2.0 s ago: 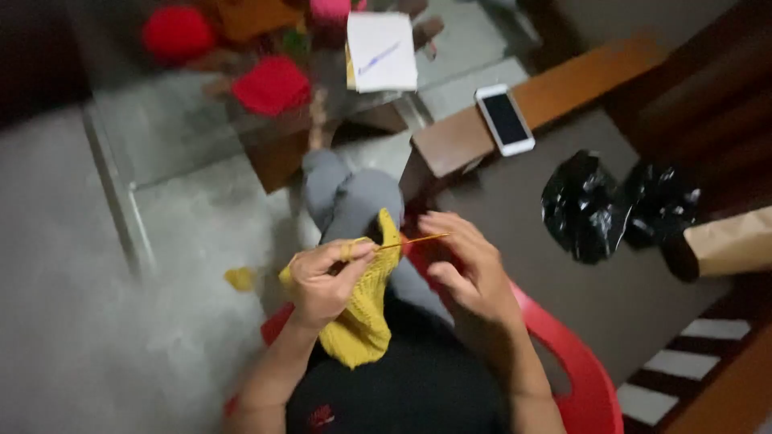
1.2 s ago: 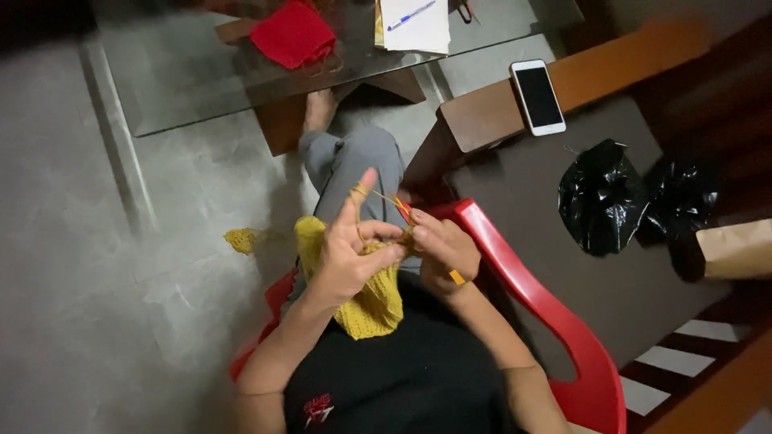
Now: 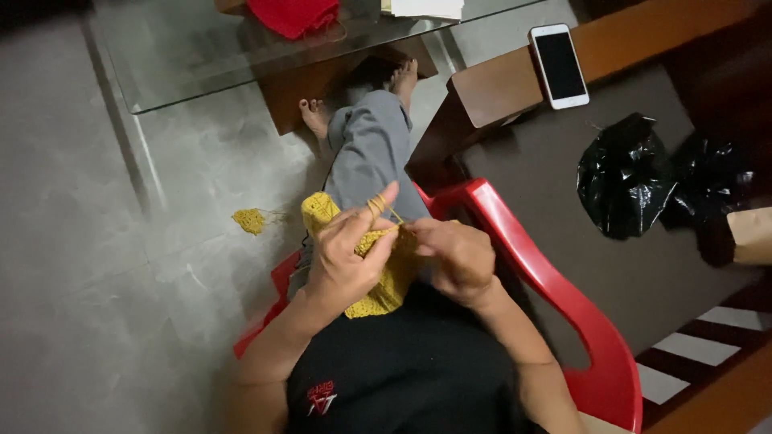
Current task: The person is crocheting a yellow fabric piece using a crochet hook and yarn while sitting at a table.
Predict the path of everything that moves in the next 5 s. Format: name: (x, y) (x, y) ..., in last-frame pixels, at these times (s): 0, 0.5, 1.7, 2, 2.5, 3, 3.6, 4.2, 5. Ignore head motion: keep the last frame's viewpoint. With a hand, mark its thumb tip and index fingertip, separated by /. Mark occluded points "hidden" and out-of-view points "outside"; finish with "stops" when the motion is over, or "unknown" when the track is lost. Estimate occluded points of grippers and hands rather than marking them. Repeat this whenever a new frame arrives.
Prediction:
yellow crocheted fabric piece: (380, 277) (374, 278) (375, 281) (371, 282) (369, 281) (378, 266) (370, 286) (370, 292) (358, 287)
orange metal crochet hook: (434, 245) (467, 265) (420, 243) (458, 246) (465, 234) (459, 224) (435, 263) (439, 256) (472, 243)
left hand: (394, 227)/(396, 185) (394, 243)/(385, 191) (401, 245)/(375, 174) (399, 249)/(387, 186) (399, 243)/(397, 207) (368, 216)/(353, 233) (401, 243)/(343, 160) (405, 246)/(341, 161) (389, 263)/(387, 173)
right hand: (414, 252)/(406, 241) (460, 271)/(438, 251) (406, 247)/(405, 239) (453, 246)/(433, 233) (471, 233)/(445, 230) (467, 210)/(449, 219) (406, 243)/(399, 234) (407, 246)/(404, 231) (491, 246)/(462, 243)

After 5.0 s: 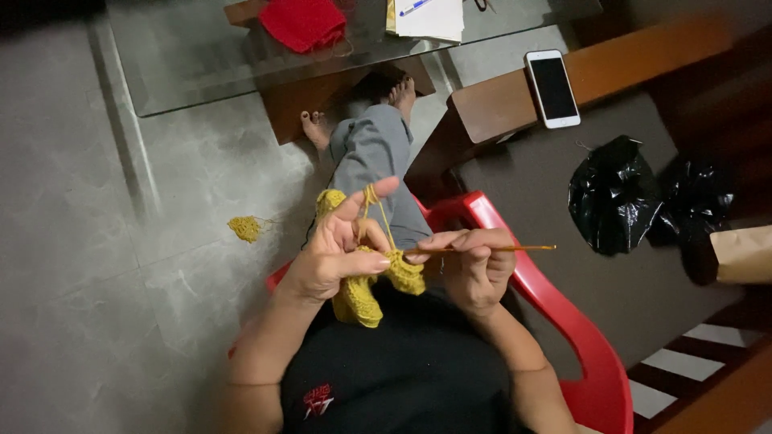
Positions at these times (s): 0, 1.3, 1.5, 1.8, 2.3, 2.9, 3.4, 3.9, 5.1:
yellow crocheted fabric piece: (362, 289) (374, 275) (373, 275) (373, 278) (369, 290) (369, 285) (380, 274) (369, 254) (369, 284)
orange metal crochet hook: (473, 250) (462, 231) (465, 236) (466, 245) (420, 263) (463, 256) (464, 235) (426, 258) (475, 256)
left hand: (392, 267)/(392, 181) (397, 257)/(390, 191) (392, 253)/(391, 195) (390, 250)/(393, 201) (404, 267)/(396, 195) (401, 254)/(393, 210) (353, 247)/(362, 260) (401, 257)/(373, 179) (391, 252)/(388, 198)
right hand: (491, 252)/(462, 249) (477, 225)/(451, 227) (478, 235)/(451, 234) (474, 246)/(452, 244) (408, 273)/(408, 264) (465, 260)/(440, 248) (478, 233)/(453, 236) (403, 253)/(405, 247) (485, 263)/(456, 252)

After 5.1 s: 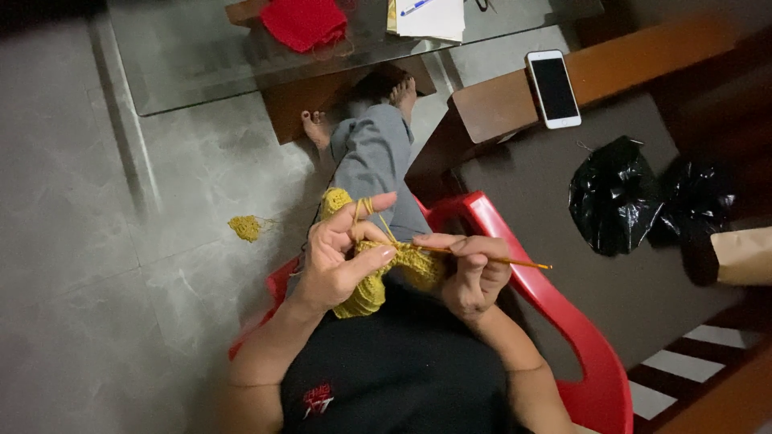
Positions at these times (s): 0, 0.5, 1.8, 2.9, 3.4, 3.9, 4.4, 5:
yellow crocheted fabric piece: (368, 283) (379, 278) (367, 285) (365, 284) (364, 280) (357, 291) stops
orange metal crochet hook: (474, 256) (454, 241) (462, 260) (458, 281) (463, 285) (467, 277) (470, 264) (463, 267)
left hand: (390, 252)/(387, 197) (407, 267)/(406, 238) (399, 263)/(363, 166) (386, 253)/(360, 169) (383, 255)/(364, 173) (391, 273)/(384, 180) (393, 263)/(388, 186) (393, 262)/(375, 183)
right hand: (484, 263)/(456, 252) (467, 239)/(441, 238) (465, 268)/(442, 253) (447, 283)/(425, 268) (449, 288)/(427, 270) (456, 285)/(438, 265) (476, 267)/(457, 259) (461, 270)/(447, 259)

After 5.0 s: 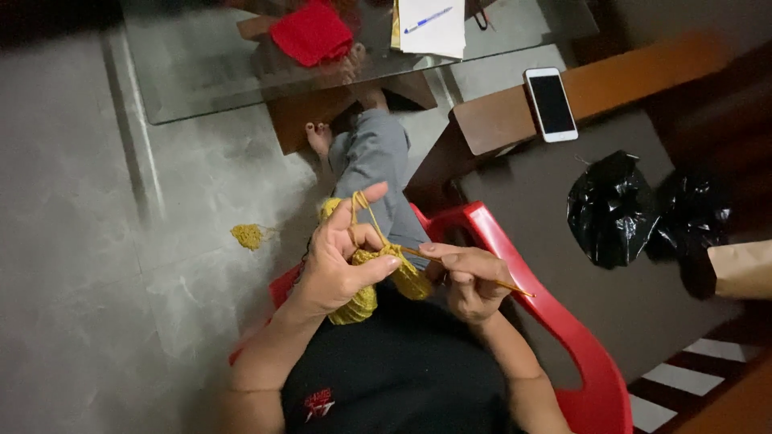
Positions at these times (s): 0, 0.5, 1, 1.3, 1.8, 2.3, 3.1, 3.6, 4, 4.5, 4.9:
yellow crocheted fabric piece: (361, 295) (362, 292) (371, 289) (371, 289) (365, 290) (401, 274) (367, 283) (366, 283) (370, 283) (368, 285) (370, 253)
orange metal crochet hook: (464, 270) (469, 258) (451, 243) (459, 237) (463, 244) (439, 243) (439, 241) (438, 238) (449, 233) (450, 256) (430, 267)
left hand: (397, 264)/(380, 188) (395, 266)/(390, 194) (408, 264)/(393, 195) (404, 264)/(389, 191) (397, 266)/(399, 195) (404, 245)/(372, 186) (395, 246)/(378, 181) (402, 256)/(385, 176) (394, 266)/(385, 187) (391, 254)/(382, 187) (390, 237)/(383, 184)
right hand: (463, 272)/(449, 262) (477, 257)/(456, 255) (463, 238)/(444, 239) (473, 231)/(453, 230) (477, 241)/(456, 241) (435, 240)/(422, 237) (425, 261)/(420, 229) (450, 244)/(431, 231) (456, 224)/(437, 229) (445, 255)/(433, 247) (404, 259)/(401, 246)

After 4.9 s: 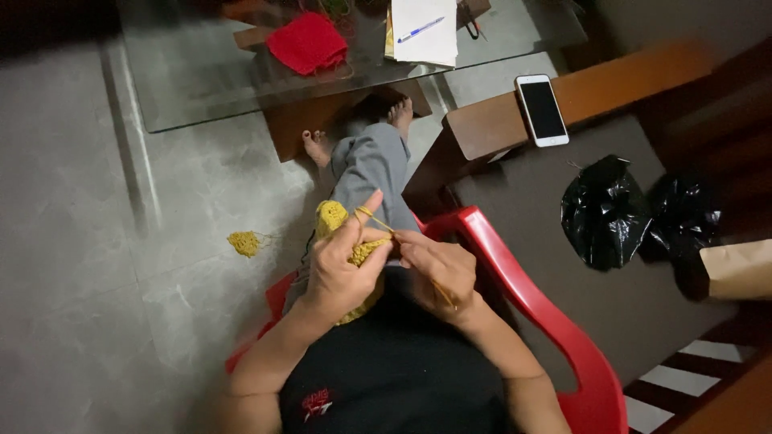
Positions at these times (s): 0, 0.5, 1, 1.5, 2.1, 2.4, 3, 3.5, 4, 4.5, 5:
yellow crocheted fabric piece: (365, 256) (359, 286) (365, 286) (364, 285) (366, 286) (367, 286) (363, 285) (370, 287) (368, 259) (368, 268) (362, 286)
orange metal crochet hook: (425, 269) (450, 281) (457, 252) (445, 254) (426, 270) (424, 262) (446, 274) (440, 257) (424, 262) (438, 269) (450, 267)
left hand: (385, 240)/(378, 188) (392, 254)/(374, 186) (391, 254)/(380, 199) (385, 250)/(373, 201) (400, 261)/(381, 188) (398, 262)/(361, 180) (379, 247)/(355, 188) (397, 261)/(380, 200) (398, 253)/(362, 186) (397, 260)/(367, 186) (388, 254)/(371, 189)
right hand: (399, 261)/(395, 248) (444, 288)/(420, 264) (465, 252)/(440, 245) (455, 261)/(439, 254) (411, 284)/(408, 264) (416, 271)/(409, 257) (442, 280)/(427, 260) (441, 259)/(425, 247) (401, 253)/(398, 243) (406, 263)/(399, 248) (446, 267)/(427, 251)

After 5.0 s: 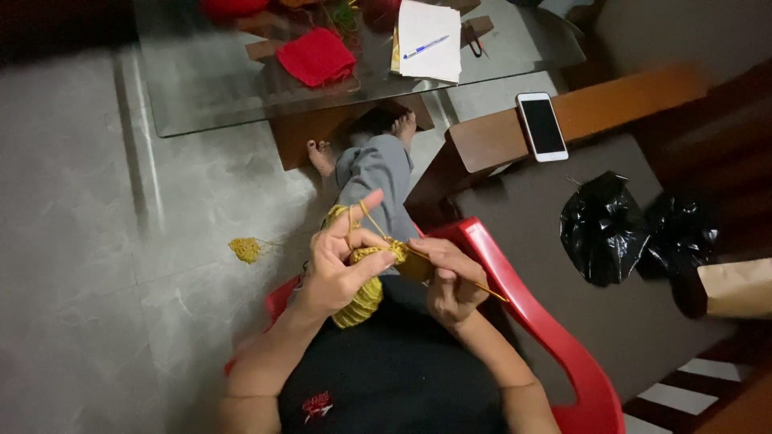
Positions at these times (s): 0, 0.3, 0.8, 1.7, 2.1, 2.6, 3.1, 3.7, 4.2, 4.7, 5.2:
yellow crocheted fabric piece: (365, 289) (361, 291) (375, 290) (378, 263) (367, 293) (355, 294) (354, 298) (352, 299) (357, 302) (365, 282) (379, 281)
orange metal crochet hook: (452, 272) (460, 264) (450, 242) (441, 274) (428, 264) (457, 269) (455, 278) (456, 279) (457, 275) (436, 249) (452, 240)
left hand: (392, 259)/(377, 196) (391, 257)/(389, 211) (407, 269)/(408, 223) (401, 262)/(347, 187) (399, 266)/(366, 188) (384, 272)/(387, 201) (397, 272)/(384, 200) (385, 273)/(387, 208) (374, 277)/(396, 224) (402, 265)/(388, 203) (408, 278)/(389, 198)
right hand: (448, 273)/(430, 257) (474, 266)/(451, 260) (457, 238)/(441, 240) (425, 276)/(414, 262) (421, 275)/(410, 257) (465, 274)/(445, 264) (451, 277)/(439, 263) (460, 281)/(442, 271) (465, 277)/(447, 272) (440, 248)/(422, 244) (456, 235)/(437, 240)

